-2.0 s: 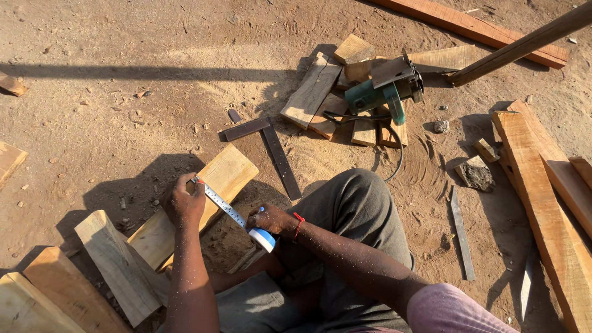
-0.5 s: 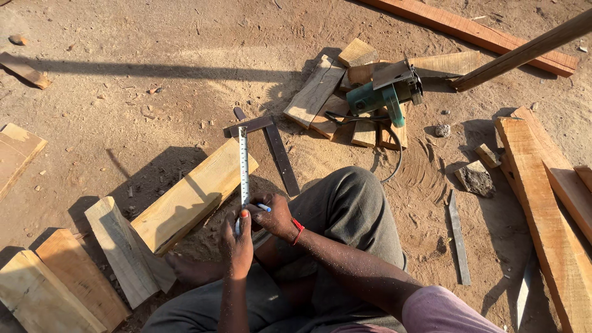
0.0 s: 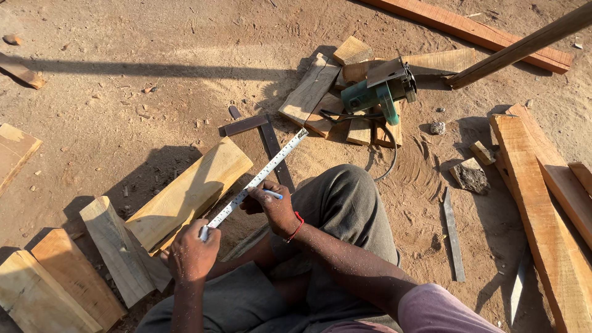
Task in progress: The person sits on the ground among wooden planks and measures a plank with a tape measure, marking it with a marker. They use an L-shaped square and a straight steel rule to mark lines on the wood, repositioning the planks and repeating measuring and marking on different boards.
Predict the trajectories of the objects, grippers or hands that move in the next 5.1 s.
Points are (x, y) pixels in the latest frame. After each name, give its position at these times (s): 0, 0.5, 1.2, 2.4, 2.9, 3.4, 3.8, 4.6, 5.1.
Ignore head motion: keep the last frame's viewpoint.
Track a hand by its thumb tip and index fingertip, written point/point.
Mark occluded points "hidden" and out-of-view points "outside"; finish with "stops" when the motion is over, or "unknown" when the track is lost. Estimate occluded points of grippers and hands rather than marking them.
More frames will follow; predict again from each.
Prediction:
blue and white tape measure: (204, 232) (106, 271) (83, 279) (126, 241) (120, 247) stops
blue and white marker pen: (272, 194) (271, 194) (274, 113) (258, 132) (263, 126) (261, 132) (259, 133) (252, 140) (265, 143)
left hand: (214, 230)/(205, 223) (122, 260)/(113, 258) (101, 269)/(93, 270) (134, 234)/(128, 234) (130, 241)/(125, 238) (134, 244)/(126, 240) (134, 244)/(127, 241) (134, 242)/(129, 237) (128, 242)/(124, 240)
right hand: (253, 189)/(249, 194) (246, 189)/(246, 196) (252, 116)/(250, 117) (246, 134)/(242, 133) (248, 138)/(248, 136) (245, 147)/(243, 144) (246, 147)/(244, 144) (235, 155)/(235, 149) (251, 129)/(253, 129)

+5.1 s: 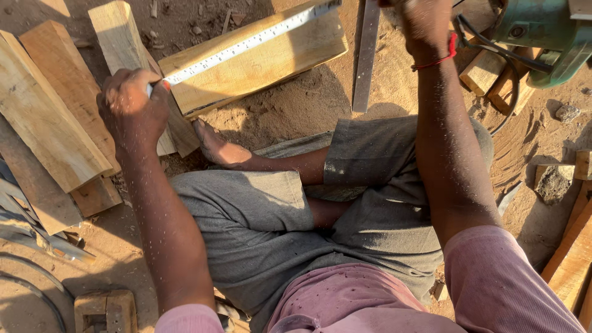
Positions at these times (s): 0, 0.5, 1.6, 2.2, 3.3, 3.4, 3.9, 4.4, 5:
blue and white tape measure: (151, 89) (267, 188) hidden (310, 198) stops
blue and white marker pen: (360, 28) (362, 35) (378, 21) outside (344, 42) (345, 41) (344, 41) (359, 22) (334, 23)
L-shaped try square: (367, 46) (394, 24) (398, 5) outside (260, 48) (267, 52) (313, 45) (316, 44) (320, 44)
thick pale yellow plank: (254, 57) (254, 57) (254, 57) (254, 57) (251, 59) (252, 59) (250, 59) (243, 61) (243, 61)
left hand: (160, 86)/(155, 80) (289, 182)/(279, 172) (333, 191)/(324, 170) (288, 132)/(280, 111) (226, 14)/outside (233, 12)/outside (290, 29)/outside unknown
right hand: (365, 1)/(366, 1) (349, 43)/(374, 33) (360, 32)/(377, 35) (389, 0)/(395, 3) (330, 32)/(330, 21) (332, 33)/(331, 22) (327, 38)/(323, 23) (347, 12)/(340, 2) (322, 22)/(322, 11)

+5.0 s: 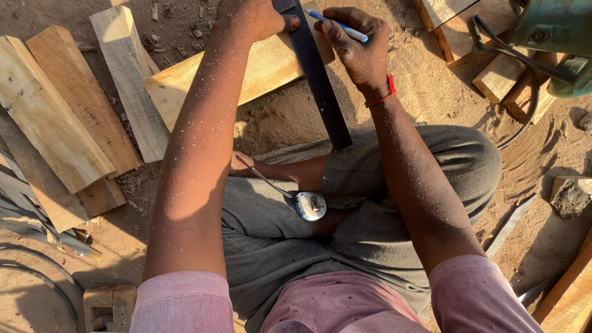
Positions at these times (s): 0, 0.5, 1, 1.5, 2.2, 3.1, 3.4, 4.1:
blue and white marker pen: (339, 27) (331, 20) (346, 58) (350, 42) (356, 16) (374, 57) (367, 65) (358, 72)
L-shaped try square: (311, 65) (310, 64) (313, 63) (310, 58) outside (313, 26) (299, 44) (296, 51)
left hand: (304, 20)/outside (301, 15)/(267, 0) (303, 14)/outside (298, 15)/outside outside (283, 77)/(278, 46) (277, 73)/(273, 53) (275, 71)/(274, 53)
right hand: (325, 26)/(326, 13) (318, 19)/(321, 7) (332, 56)/(331, 47) unknown

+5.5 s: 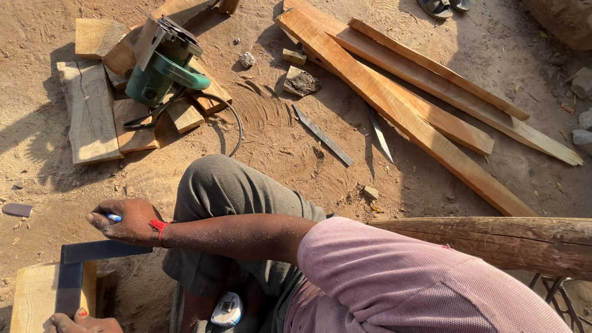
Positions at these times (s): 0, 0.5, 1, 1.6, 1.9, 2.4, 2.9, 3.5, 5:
blue and white marker pen: (112, 217) (52, 243) (49, 245) (37, 255) (52, 270) (49, 261) (56, 223) (82, 213) (31, 259)
L-shaped try square: (70, 273) (69, 281) (69, 288) (73, 279) (72, 287) (69, 283) (75, 275) (61, 287) (33, 300)
right hand: (79, 218)/(87, 214) (11, 265)/outside outside (22, 249)/(33, 247) (40, 263)/(51, 259) (31, 261)/(40, 255) (48, 232)/(57, 226) (72, 233)/(68, 228) (27, 276)/(40, 273)

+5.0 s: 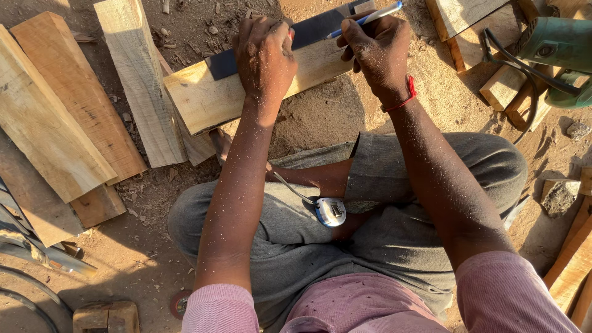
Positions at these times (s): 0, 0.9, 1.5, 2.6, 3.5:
blue and white marker pen: (366, 19) (396, 55) (397, 69) (409, 74) (415, 71)
L-shaped try square: (310, 31) (327, 29) (334, 44) (328, 58) (328, 59)
left hand: (288, 33)/(288, 26) (280, 40)/(285, 32) (314, 72)/(314, 61) (323, 85)/(321, 59) (332, 83)/(321, 60)
right hand: (350, 24)/(346, 31) (387, 32)/(383, 24) (389, 47)/(380, 48) (391, 60)/(384, 61) (397, 64)/(389, 64)

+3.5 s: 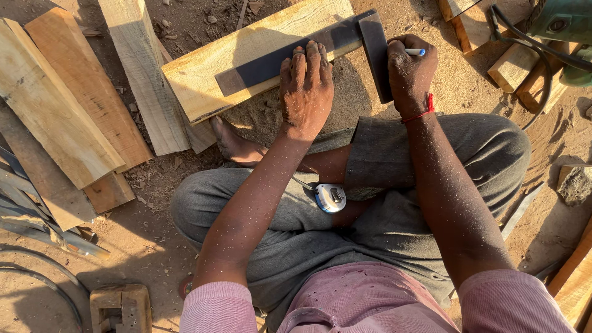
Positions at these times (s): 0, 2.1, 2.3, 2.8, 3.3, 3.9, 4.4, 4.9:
blue and white marker pen: (413, 52) hidden (399, 19) (400, 68) (401, 66) outside outside outside
L-shaped try square: (324, 43) (327, 39) (330, 38) (333, 26) (336, 23) (334, 21) (328, 18) (331, 23)
left hand: (328, 68)/(316, 44) (319, 62)/(315, 43) (325, 63)/(315, 41) (337, 46)/outside (348, 39)/outside (344, 33)/outside (342, 42)/outside (342, 44)/outside
right hand: (395, 46)/(387, 46) outside (379, 17)/(378, 24) (376, 54)/(364, 65) (377, 50)/(365, 60) outside outside outside

